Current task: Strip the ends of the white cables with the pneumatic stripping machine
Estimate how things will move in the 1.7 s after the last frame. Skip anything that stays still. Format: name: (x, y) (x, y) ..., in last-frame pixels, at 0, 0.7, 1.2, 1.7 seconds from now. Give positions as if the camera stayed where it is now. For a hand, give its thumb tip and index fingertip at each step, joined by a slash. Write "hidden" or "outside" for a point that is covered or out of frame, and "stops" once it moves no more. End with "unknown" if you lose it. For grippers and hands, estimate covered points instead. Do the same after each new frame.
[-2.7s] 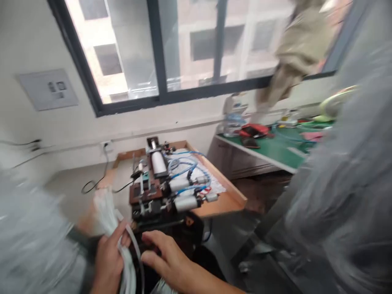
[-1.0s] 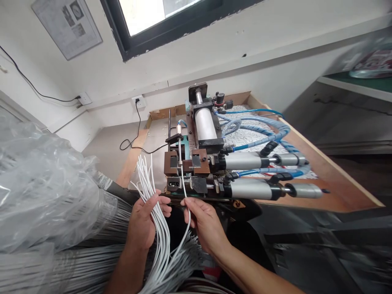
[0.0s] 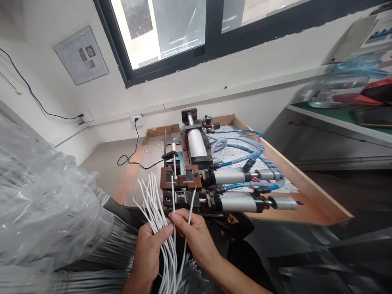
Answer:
bunch of stripped white cables: (189, 222) (187, 221) (198, 230) (190, 233)
left hand: (172, 224)/(173, 220) (169, 225)/(166, 222) (167, 223)/(165, 222) (164, 224)/(163, 220)
right hand: (173, 214)/(171, 221) (174, 209)/(171, 219) (179, 223)/(175, 231) (174, 223)/(169, 230)

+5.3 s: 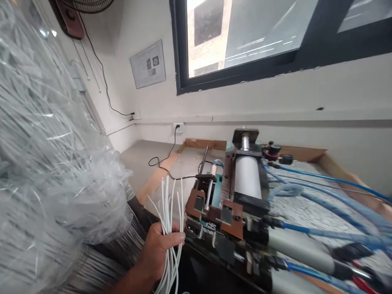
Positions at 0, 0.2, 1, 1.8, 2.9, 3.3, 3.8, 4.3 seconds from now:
bundle of white cables: (170, 245) (172, 260) (167, 254) (168, 259) (179, 276) (173, 278) (177, 284) (166, 275)
bunch of stripped white cables: hidden hidden hidden (222, 270) (214, 271) (225, 286) (213, 273) outside
left hand: (183, 236)/(183, 237) (187, 250)/(186, 248) (182, 246)/(180, 244) (181, 246)/(178, 225) (192, 277)/(196, 278) (186, 275)/(188, 266) (189, 291)/(193, 284) (175, 272)/(182, 269)

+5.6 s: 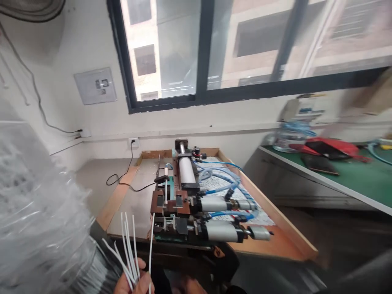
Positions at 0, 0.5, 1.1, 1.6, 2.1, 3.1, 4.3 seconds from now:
bundle of white cables: hidden hidden (154, 262) (140, 263) (144, 267) (148, 270) (142, 269)
bunch of stripped white cables: hidden hidden hidden hidden hidden (179, 243) (182, 257)
single white cable: hidden hidden (183, 263) (173, 256) (170, 255) hidden hidden

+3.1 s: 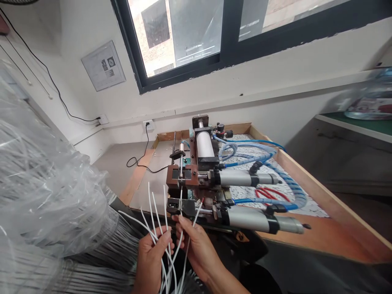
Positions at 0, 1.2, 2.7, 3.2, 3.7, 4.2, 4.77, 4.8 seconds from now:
bundle of white cables: (162, 243) (156, 243) (165, 239) (170, 241) (167, 241) (166, 240) (191, 256) (191, 257)
bunch of stripped white cables: (193, 225) (196, 238) (201, 235) (191, 231) (201, 236) (199, 232) hidden hidden
left hand: (169, 233)/(171, 230) (164, 230)/(163, 219) (175, 238)/(181, 241) (178, 243)/(181, 261) (174, 242)/(182, 248) (171, 245)/(180, 245) (184, 263)/(186, 271) (185, 265)/(186, 273)
right hand: (179, 218)/(172, 222) (173, 235)/(173, 240) (183, 223)/(182, 228) (175, 225)/(176, 239) (184, 225)/(179, 230) (183, 219)/(178, 226) (183, 224)/(177, 226) (182, 225)/(177, 226)

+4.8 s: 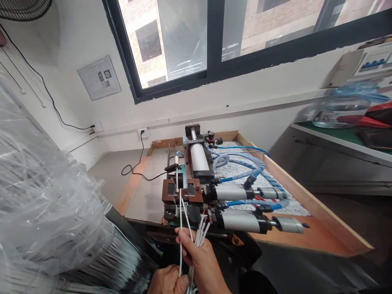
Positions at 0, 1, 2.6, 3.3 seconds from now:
bundle of white cables: (190, 265) (190, 281) outside outside
left hand: (185, 275)/(186, 285) (183, 280)/(183, 289) (169, 289)/(174, 276) (156, 289)/outside
right hand: (181, 232)/(176, 233) (182, 240)/(179, 246) outside outside

